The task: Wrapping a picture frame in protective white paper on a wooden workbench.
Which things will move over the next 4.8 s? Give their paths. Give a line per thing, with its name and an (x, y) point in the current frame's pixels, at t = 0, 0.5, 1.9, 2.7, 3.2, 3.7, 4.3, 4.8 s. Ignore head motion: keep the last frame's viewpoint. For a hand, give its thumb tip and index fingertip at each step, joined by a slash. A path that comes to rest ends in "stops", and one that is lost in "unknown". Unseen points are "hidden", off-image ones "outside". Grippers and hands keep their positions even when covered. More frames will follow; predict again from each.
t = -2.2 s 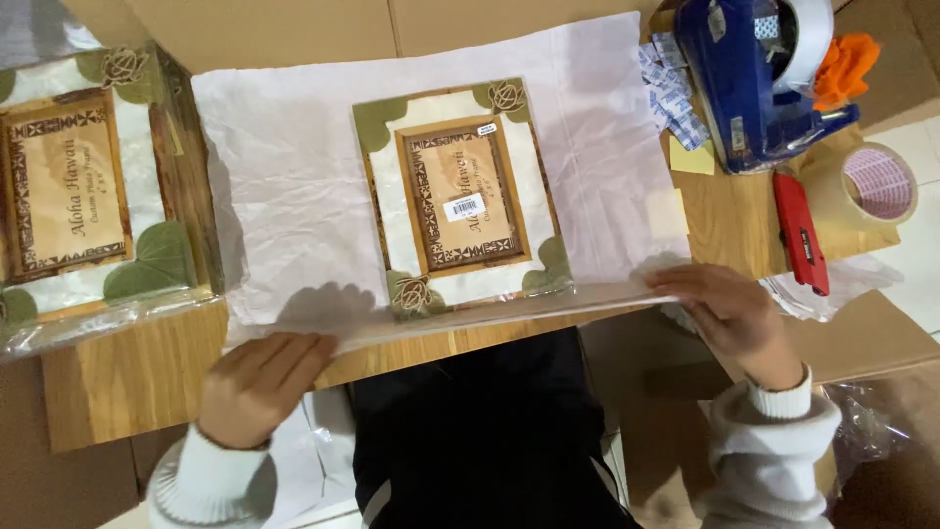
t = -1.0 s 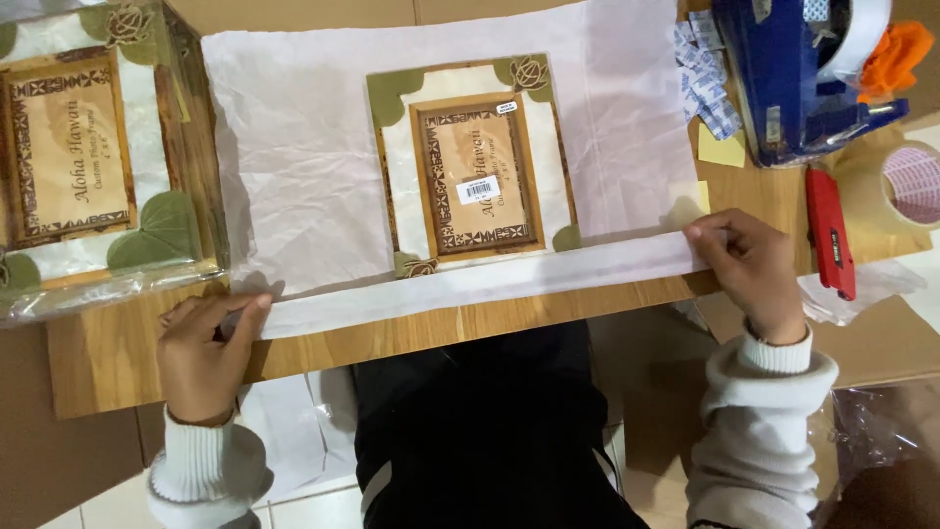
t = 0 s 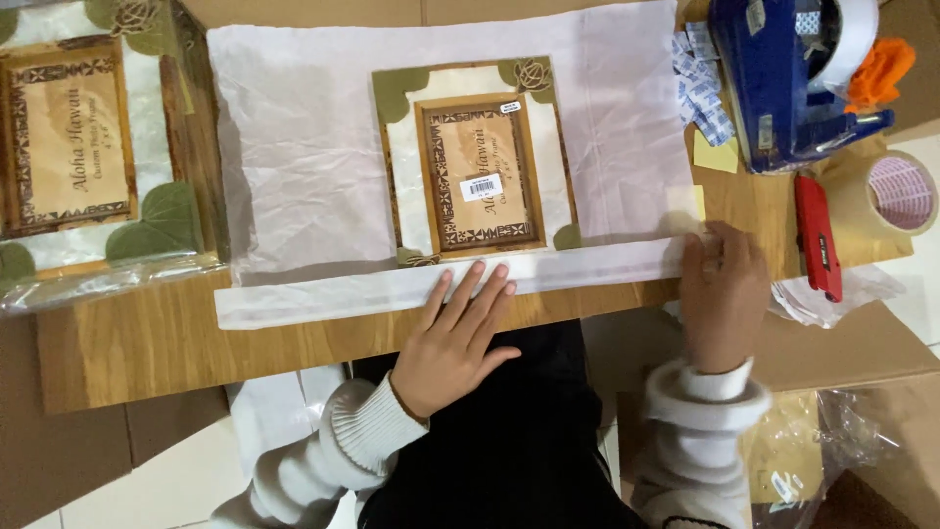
left hand: (528, 352)/(512, 282) (526, 346)/(519, 285) (524, 334)/(518, 282) (390, 330)/(343, 280) (324, 340)/(258, 308) (388, 315)/(397, 288) (366, 310)/(388, 289) (240, 335)/(215, 300)
right hand: (696, 239)/(708, 224) (559, 307)/(580, 249) (680, 289)/(692, 254) (519, 301)/(523, 256) (523, 304)/(527, 256) (534, 307)/(536, 255) (554, 295)/(546, 263) (683, 302)/(689, 229)

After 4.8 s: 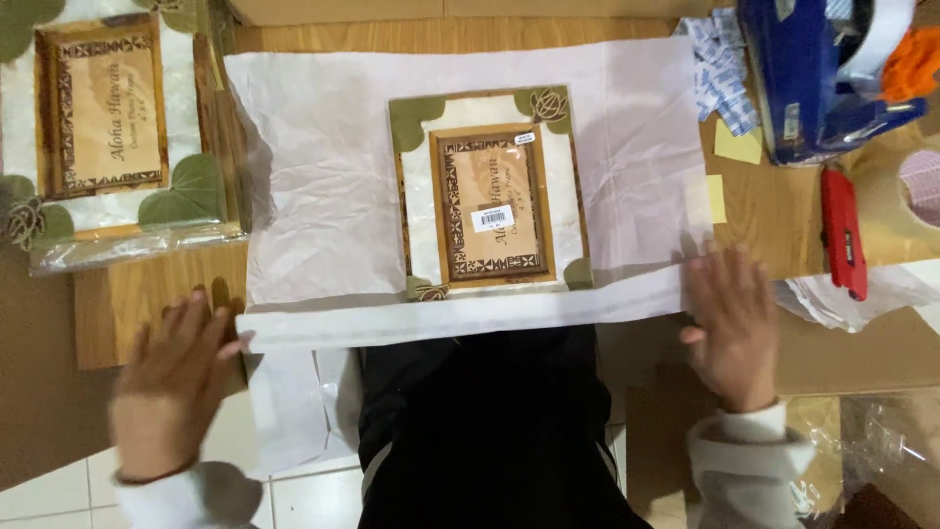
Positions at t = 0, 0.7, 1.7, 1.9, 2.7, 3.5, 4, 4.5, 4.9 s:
white wrapping paper sheet: (620, 185) (620, 185) (615, 169) (613, 158) (348, 190) (645, 131) (656, 132) (628, 193) (624, 198)
left hand: (246, 346)/(223, 313) (404, 244)/(408, 216) (499, 382)/(511, 320) (524, 354)/(524, 307) (502, 337)/(525, 309) (488, 127)/(506, 119) (422, 88)/(426, 93) (378, 81)/(379, 74) (340, 82)/(340, 68)
right hand: (683, 336)/(693, 261) (577, 219)/(581, 154) (594, 291)/(620, 290) (626, 271)/(624, 262) (527, 85)/(523, 104) (512, 119)/(523, 115) (526, 95)/(532, 89) (632, 71)/(636, 74) (651, 91)/(655, 97)

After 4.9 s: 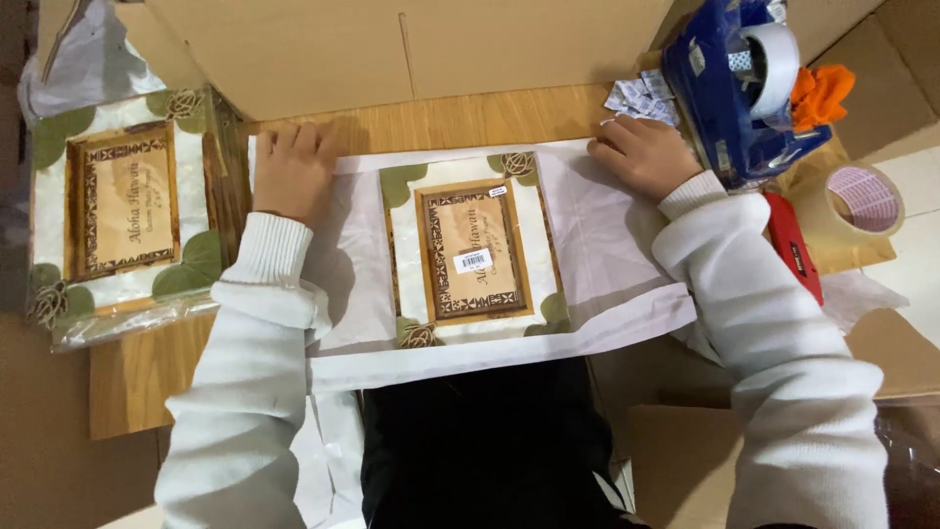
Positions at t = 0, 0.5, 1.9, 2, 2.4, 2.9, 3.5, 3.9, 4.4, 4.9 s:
white wrapping paper sheet: (590, 238) (590, 238) (599, 252) (600, 252) (601, 255) (598, 252) (588, 283) (594, 263) (601, 250) (600, 245)
left hand: (327, 160)/(326, 149) (285, 161)/(287, 159) (279, 163)/(276, 165) (273, 165)/(286, 150) (273, 168)/(307, 164) (438, 201)/(438, 139) (438, 202)/(444, 160) (431, 206)/(423, 156) (371, 210)/(343, 160) (382, 172)/(360, 138)
right hand: (596, 145)/(601, 149) (602, 151)/(613, 161) (646, 149)/(642, 159) (647, 151)/(642, 161) (643, 168)/(643, 170) (642, 178)/(644, 174) (519, 209)/(525, 147) (588, 199)/(614, 142) (618, 173)/(621, 149) (744, 319)/(734, 294)

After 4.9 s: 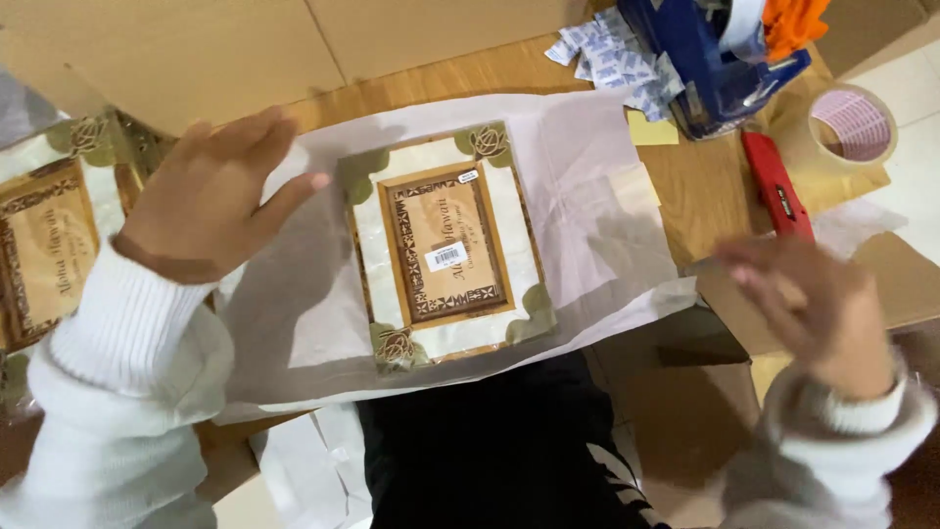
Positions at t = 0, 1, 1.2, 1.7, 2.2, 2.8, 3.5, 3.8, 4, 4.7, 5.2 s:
white wrapping paper sheet: (573, 217) (576, 223) (575, 222) (578, 225) (577, 228) (569, 221) (569, 225) (567, 210) (564, 193) (561, 204) (561, 204)
left hand: (315, 179)/(287, 142) (497, 128)/(484, 139) (513, 129)/(494, 133) (513, 135)/(534, 102) (512, 131)/(530, 124) (514, 119)/(487, 115) (466, 143)/(470, 152) (446, 141)/(443, 159) (418, 137)/(429, 159) (495, 268)/(470, 125) (490, 297)/(472, 130)
right hand: (734, 279)/(721, 252) (575, 331)/(572, 340) (575, 326)/(572, 333) (571, 327)/(606, 300) (576, 332)/(591, 330) (506, 362)/(519, 334) (515, 342)/(493, 320) (517, 336)/(494, 312) (497, 348)/(489, 298) (496, 310)/(532, 294) (563, 303)/(596, 282)

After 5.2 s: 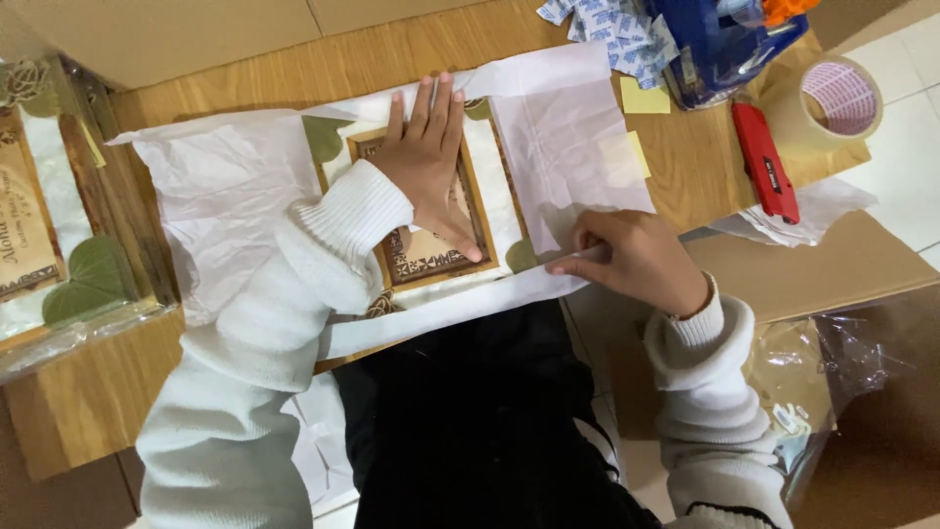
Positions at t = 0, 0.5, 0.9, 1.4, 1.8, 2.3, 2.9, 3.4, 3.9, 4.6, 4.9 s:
white wrapping paper sheet: (555, 173) (558, 177) (552, 170) (553, 175) (555, 181) (553, 183) (553, 199) (547, 199) (544, 133) (311, 223) (312, 207)
left hand: (480, 270)/(463, 93) (483, 258)/(464, 96) (471, 295)/(470, 115) (466, 300)/(470, 118) (462, 303)/(468, 117) (464, 302)/(469, 120) (465, 299)/(470, 119) (462, 288)/(473, 122) (465, 264)/(460, 186) (439, 189)/(445, 125) (451, 164)/(461, 109)
right hand: (554, 276)/(588, 255) (475, 305)/(498, 290) (476, 293)/(506, 278) (538, 286)/(555, 256) (633, 281)/(625, 249) (705, 197)/(720, 211) (513, 88)/(495, 58) (424, 100)/(413, 53) (230, 170)/(209, 123) (197, 160)/(201, 136) (74, 166)/(64, 139)

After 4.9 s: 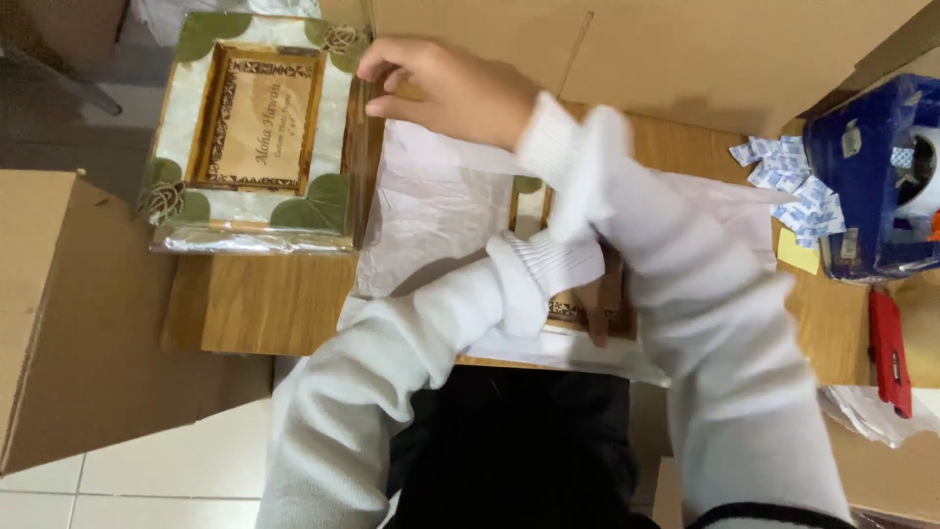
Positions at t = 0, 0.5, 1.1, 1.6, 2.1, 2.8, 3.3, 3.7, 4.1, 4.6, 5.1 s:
white wrapping paper sheet: (458, 213) (676, 273) (676, 268) (690, 277) (689, 276) (688, 283) (694, 283) (694, 281) (689, 277) (639, 272) (673, 266)
left hand: (598, 229)/(621, 189) (557, 320)/(572, 175) (617, 254)/(625, 184) (562, 350)/(640, 195) (641, 186)/(629, 182) (635, 173)/(654, 159) (654, 181)/(664, 175) (649, 189)/(664, 177) (641, 190)/(655, 173) (640, 176)/(652, 161) (630, 176)/(646, 164)
right hand: (372, 111)/(373, 89) (466, 403)/(452, 340) (379, 493)/(375, 443) (665, 387)/(660, 378) (656, 362)/(683, 374) (648, 372)/(693, 369) (644, 367)/(657, 378) (647, 366)/(661, 369) (645, 367)/(664, 376) (650, 369)/(657, 355) (629, 366)/(640, 378)

